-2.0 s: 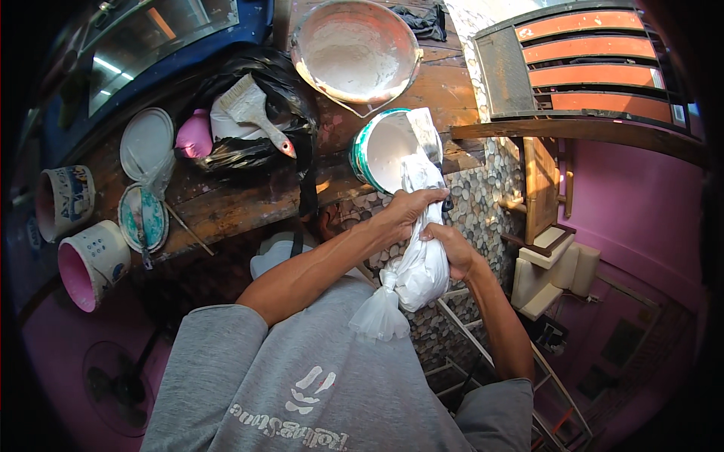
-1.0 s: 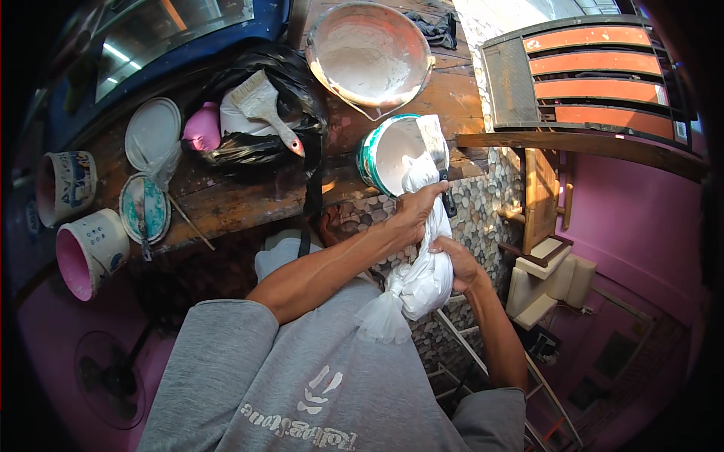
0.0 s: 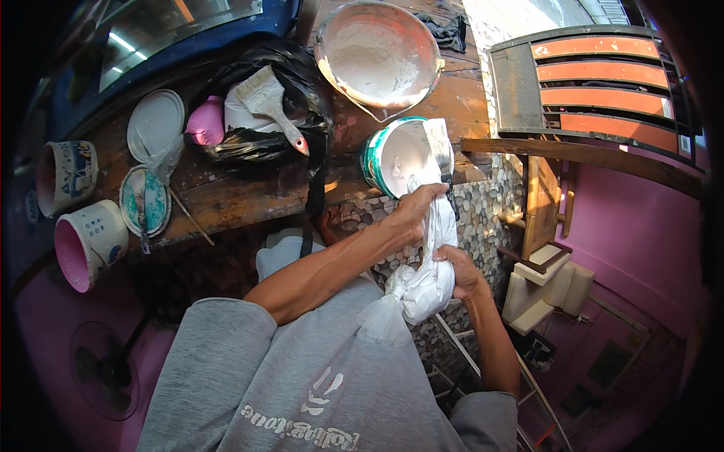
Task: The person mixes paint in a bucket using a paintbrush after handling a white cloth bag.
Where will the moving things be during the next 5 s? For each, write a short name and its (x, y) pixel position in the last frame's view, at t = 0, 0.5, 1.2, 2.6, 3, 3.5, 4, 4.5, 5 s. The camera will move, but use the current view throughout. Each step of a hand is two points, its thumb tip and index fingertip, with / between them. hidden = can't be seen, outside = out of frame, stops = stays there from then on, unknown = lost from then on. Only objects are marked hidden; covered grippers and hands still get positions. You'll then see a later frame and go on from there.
white knotted paint bag: (432, 262) (433, 260) (432, 263) (432, 265) (437, 264) (439, 252) (434, 241) (354, 242) (49, 187)
left hand: (444, 186)/(442, 192) (447, 181)/(447, 187) (438, 175)/(437, 188) (420, 184)/(430, 186) (444, 186)/(445, 196) (447, 197)/(444, 197) (449, 219)/(438, 207) (345, 251)/(349, 234) (42, 164)/(42, 158)
right hand: (434, 254)/(420, 252) (437, 258)/(421, 258) (438, 256)/(422, 258) (436, 262)/(421, 259) (441, 263)/(423, 257) (439, 257)/(421, 250) (420, 254)/(413, 248) (340, 263)/(336, 242) (169, 226)/(171, 180)

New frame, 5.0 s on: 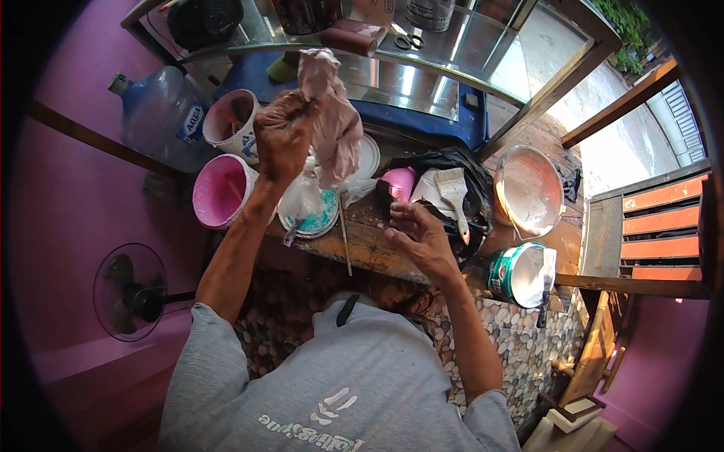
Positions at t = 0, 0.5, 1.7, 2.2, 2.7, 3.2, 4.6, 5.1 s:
white knotted paint bag: (331, 130) (281, 137) (294, 147) (303, 147) stops
black-handled putty knife: (547, 287) (547, 287) (547, 287) (556, 289) (564, 296) (541, 279) stops
left hand: (321, 107)/(321, 103) (265, 115)/(262, 119) (295, 155)/(270, 146) (454, 230)/(467, 250) (484, 228)/(492, 241) (505, 241)/(502, 247) (397, 223)/(369, 200) (434, 265)/(442, 231)
right hand: (388, 235)/(400, 207) (457, 334)/(457, 326) (523, 349)/(520, 342) (542, 308)/(537, 309) (554, 302)/(556, 300) (526, 279)/(530, 278) (523, 277)/(528, 278) (532, 280)/(538, 279)

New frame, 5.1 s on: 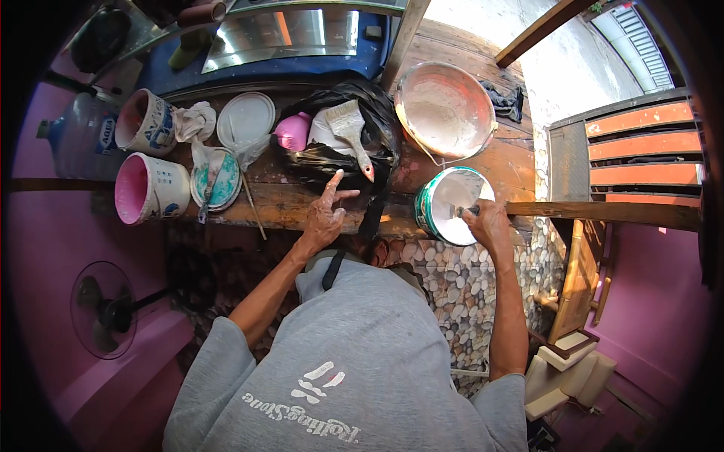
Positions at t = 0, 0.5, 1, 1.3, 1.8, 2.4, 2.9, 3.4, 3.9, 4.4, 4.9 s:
black-handled putty knife: (459, 210) (464, 206) (459, 200) (440, 222) (445, 236) (450, 216) (451, 207) (440, 236) (435, 234) (432, 234) (446, 223)
left hand: (339, 211)/(340, 171) (389, 186)/(388, 176) (433, 182)/(429, 185) (422, 202)/(415, 205) (425, 196)/(418, 196) (428, 194)/(423, 199) (430, 194)/(423, 198) (449, 204)/(452, 194) (470, 199)/(471, 194) (493, 184)/(486, 177) (463, 171)/(464, 167)
right hand: (465, 211)/(475, 211) (467, 206)/(477, 205) (465, 205)/(475, 207) (451, 223)/(460, 222) (455, 237)/(463, 237) (458, 222)/(462, 222) (455, 217)/(459, 215) (447, 242)/(457, 240) (444, 238)/(454, 238) (442, 236)/(451, 233) (458, 230)/(465, 229)

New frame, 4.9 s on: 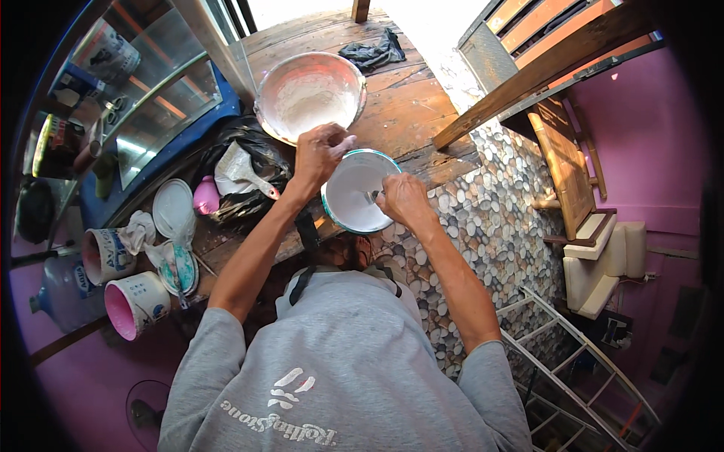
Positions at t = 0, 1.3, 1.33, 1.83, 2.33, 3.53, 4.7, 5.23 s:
black-handled putty knife: (374, 195) (373, 184) (376, 186) (370, 178) (355, 183) (348, 192) (352, 214) (353, 186)
left hand: (347, 143)/(347, 139) (326, 170)/(326, 181) (329, 169)/(327, 182) (345, 173)/(334, 187) (333, 172)/(312, 185) (340, 171)/(323, 189) (339, 173)/(321, 189) (343, 174)/(328, 187)
right hand: (382, 197)/(390, 192) (377, 180)/(383, 177) (380, 184)/(386, 180) (376, 181)/(384, 178) (364, 189)/(372, 181) (360, 194)/(369, 190) (360, 217)/(369, 211) (361, 192)/(370, 190)

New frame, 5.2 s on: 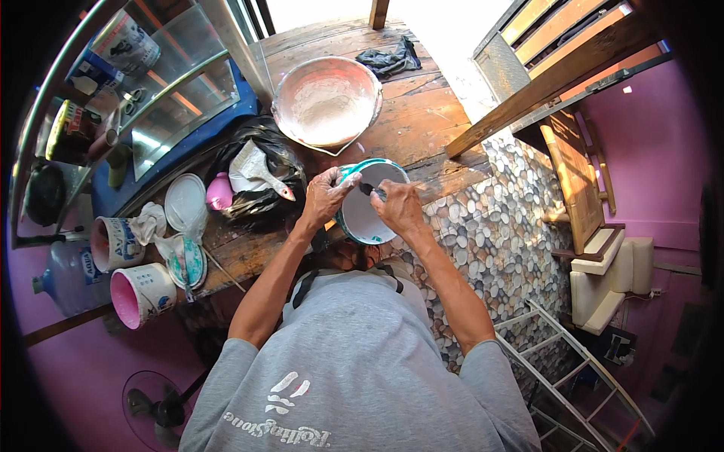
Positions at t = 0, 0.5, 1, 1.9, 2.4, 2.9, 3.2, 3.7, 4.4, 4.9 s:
black-handled putty knife: (366, 189) (368, 192) (376, 214) (364, 184) (364, 188) (360, 203) (387, 188) (363, 199) (367, 190) (363, 212)
left hand: (358, 177)/(342, 188) (359, 175)/(339, 188) (353, 173)/(334, 189) (352, 175)/(334, 190) (359, 175)/(339, 190) (362, 176)/(345, 187) (367, 175)/(351, 187) (360, 168)/(357, 175) stops
right hand: (374, 196)/(383, 194) (377, 200)/(383, 195) (384, 215)/(394, 211) (373, 192)/(383, 191) (376, 191)/(384, 190) (371, 204)/(380, 200) (394, 195)/(402, 192) (372, 201)/(381, 198) (378, 195)/(387, 194) (373, 213)/(382, 211)

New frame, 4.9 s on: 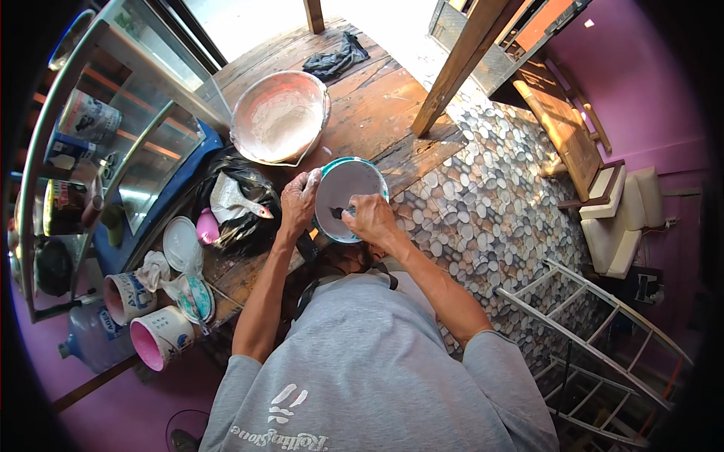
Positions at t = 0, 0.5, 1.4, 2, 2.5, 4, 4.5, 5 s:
black-handled putty knife: (338, 212) (349, 204) (334, 209) (337, 214) (348, 194) (348, 215) (328, 214) (368, 199)
left hand: (318, 173)/(321, 181) (320, 171)/(321, 184) (308, 170)/(305, 192) (304, 173)/(303, 195) (307, 175)/(306, 196) (306, 181)/(308, 198) (314, 180)/(317, 186) (303, 178)/(308, 194)
right hand: (348, 211)/(356, 207) (355, 205)/(365, 204) (345, 205)/(356, 202) (345, 211)/(355, 207) (354, 193)/(365, 189) (356, 211)/(367, 205) (338, 211)/(346, 203) (388, 207)/(395, 201)

